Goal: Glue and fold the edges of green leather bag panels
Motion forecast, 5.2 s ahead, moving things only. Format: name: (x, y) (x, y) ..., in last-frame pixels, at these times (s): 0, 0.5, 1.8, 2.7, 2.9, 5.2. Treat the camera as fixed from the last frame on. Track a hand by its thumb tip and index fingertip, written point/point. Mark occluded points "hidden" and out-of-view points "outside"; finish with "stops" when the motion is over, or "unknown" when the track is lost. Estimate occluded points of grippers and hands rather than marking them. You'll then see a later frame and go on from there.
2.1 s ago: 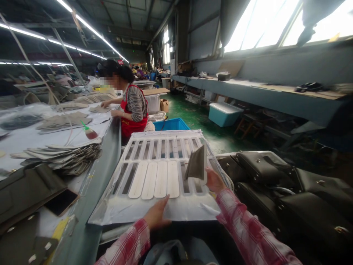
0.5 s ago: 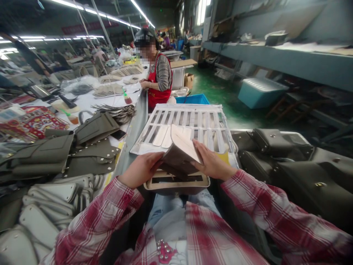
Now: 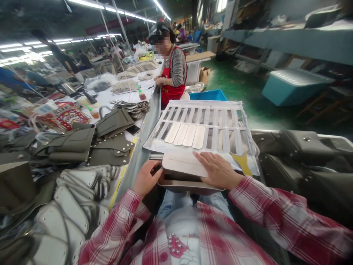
oblong green leather base panel with white backing: (186, 163) (180, 171) (186, 174) (195, 176) (195, 175) (192, 176)
green leather bag body: (186, 185) (181, 186) (188, 192) (189, 194) (191, 195) (193, 194)
left hand: (162, 171)/(161, 166) (160, 176)/(159, 172) (181, 177)/(182, 173) (190, 184)/(204, 182) (193, 185)/(206, 184) (157, 173)/(154, 178)
right hand: (201, 176)/(193, 153) (195, 181)/(183, 165) (191, 188)/(183, 173) (218, 177)/(214, 169) (226, 175)/(216, 168) unknown

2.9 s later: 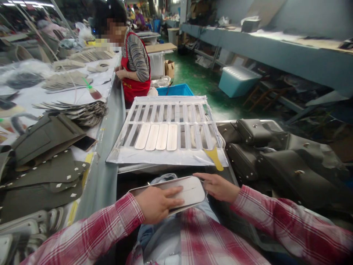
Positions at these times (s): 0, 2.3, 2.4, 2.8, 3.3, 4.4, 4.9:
oblong green leather base panel with white backing: (171, 194) (168, 195) (174, 194) (170, 193) (166, 196) (161, 196) (170, 194)
green leather bag body: (171, 209) (169, 210) (174, 212) (170, 209) (169, 209) (163, 210) (170, 210)
left hand: (169, 211)/(184, 203) (122, 206)/(119, 213) (126, 205)/(124, 217) (122, 200)/(122, 211) (127, 202)/(126, 213) stops

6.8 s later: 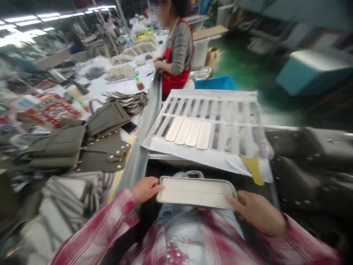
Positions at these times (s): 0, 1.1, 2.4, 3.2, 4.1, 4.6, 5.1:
oblong green leather base panel with white backing: (196, 193) (191, 192) (190, 189) (193, 194) (203, 199) (207, 203) (195, 198)
green leather bag body: (195, 207) (191, 181) (191, 178) (193, 209) (201, 213) (203, 214) (204, 184)
left hand: (166, 186)/(155, 191) (222, 223)/(225, 199) (226, 221)/(224, 196) (162, 188)/(163, 180) (213, 189)/(220, 190) unknown

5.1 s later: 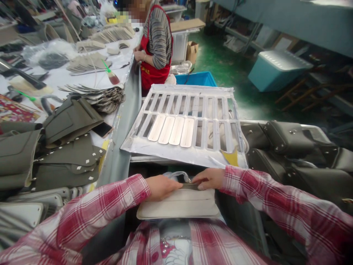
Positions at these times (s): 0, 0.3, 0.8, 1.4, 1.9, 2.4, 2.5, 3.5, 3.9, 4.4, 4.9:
oblong green leather base panel with white backing: (178, 205) (177, 205) (175, 203) (177, 203) (173, 202) (178, 203) (177, 203) (171, 200) (178, 199) (177, 194) (174, 194)
green leather bag body: (186, 188) (179, 189) (168, 187) (163, 188) (175, 192) (178, 193) (178, 192) (175, 187) (175, 185) (173, 183) (173, 182)
left hand: (175, 193)/(186, 191) (172, 193)/(184, 188) (152, 193)/(164, 185) (140, 196)/(148, 189) (189, 224)/(193, 218) (194, 222)/(196, 221) (198, 223)/(199, 219) (197, 213)/(196, 211) (181, 214)/(177, 216) (178, 204)/(177, 206) (162, 207)/(161, 208)
right hand: (199, 188)/(191, 185) (184, 187)/(178, 189) (161, 186)/(161, 189) (166, 186)/(161, 186) (216, 221)/(211, 215) (218, 222)/(214, 223) (217, 221)/(213, 222) (202, 209)/(198, 227) (198, 205)/(192, 216) (190, 204)/(186, 215) (177, 201)/(173, 215)

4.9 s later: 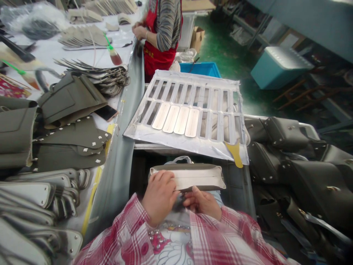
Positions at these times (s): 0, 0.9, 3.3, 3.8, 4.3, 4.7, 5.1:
oblong green leather base panel with white backing: (188, 178) (176, 179) (199, 179) (194, 179) (190, 181) (191, 186) (196, 187)
green leather bag body: (186, 167) (176, 169) (197, 169) (193, 170) (190, 172) (190, 176) (192, 176)
yellow plastic scraper: (235, 152) (235, 152) (242, 154) (223, 179) (223, 179) (225, 184) (224, 195)
left hand: (178, 189)/(176, 190) (155, 187)/(154, 190) (229, 176)/(235, 176) (217, 154)/(228, 178) (214, 154)/(216, 174) (218, 165)/(210, 177) (228, 174)/(231, 179)

